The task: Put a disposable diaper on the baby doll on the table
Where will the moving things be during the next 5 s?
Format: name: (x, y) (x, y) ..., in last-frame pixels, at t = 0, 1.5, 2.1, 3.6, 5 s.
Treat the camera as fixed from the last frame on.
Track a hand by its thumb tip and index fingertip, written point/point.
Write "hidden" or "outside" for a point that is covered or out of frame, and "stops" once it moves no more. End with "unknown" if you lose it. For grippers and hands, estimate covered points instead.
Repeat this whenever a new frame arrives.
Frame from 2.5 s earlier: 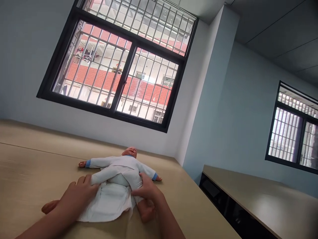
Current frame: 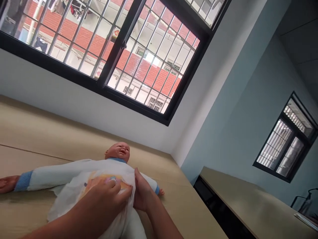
white printed disposable diaper: (94, 196) (89, 204) (89, 205) (89, 205) (86, 210)
left hand: (113, 199)/(121, 198) (126, 205)/(124, 201) (126, 233)/(130, 217) (126, 236)/(127, 219) (129, 198)/(123, 208)
right hand: (135, 164)/(113, 181) (130, 184)/(132, 185) (136, 186)/(138, 190) (139, 197)/(137, 198) (131, 199)/(135, 198)

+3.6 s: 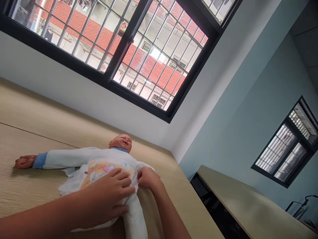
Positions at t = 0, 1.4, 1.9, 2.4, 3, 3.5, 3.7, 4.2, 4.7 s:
white printed disposable diaper: (95, 186) (93, 189) (94, 195) (99, 196) (101, 188) (97, 195) (97, 194) (90, 198) (93, 197)
left hand: (127, 214)/(128, 201) (131, 183)/(125, 191) unknown
right hand: (139, 185)/(137, 185) (132, 185)/(136, 185) (132, 186)/(136, 184) (134, 186)/(132, 184) (135, 186)/(136, 186) (134, 187)/(138, 186) (134, 188)/(138, 186) stops

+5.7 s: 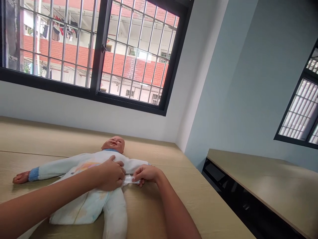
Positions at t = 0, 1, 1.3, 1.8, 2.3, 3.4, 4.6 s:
white printed disposable diaper: (84, 195) (84, 195) (84, 195) (85, 193) (87, 192) (88, 192) (87, 187)
right hand: (130, 182)/(135, 181) (126, 167)/(130, 168) (121, 166)/(124, 166) (122, 164)/(121, 163) (123, 164)/(126, 165) (120, 177)/(117, 171) (99, 170)/(96, 170)

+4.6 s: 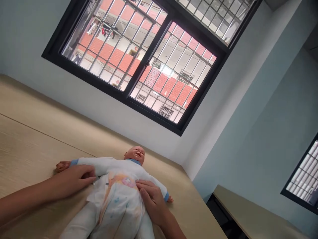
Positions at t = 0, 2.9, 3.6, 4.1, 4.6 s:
white printed disposable diaper: (118, 200) (122, 207) (126, 209) stops
right hand: (140, 188)/(132, 185) (113, 183)/(108, 186) (116, 177)/(112, 178) (113, 178)/(111, 178) (105, 191)/(103, 192)

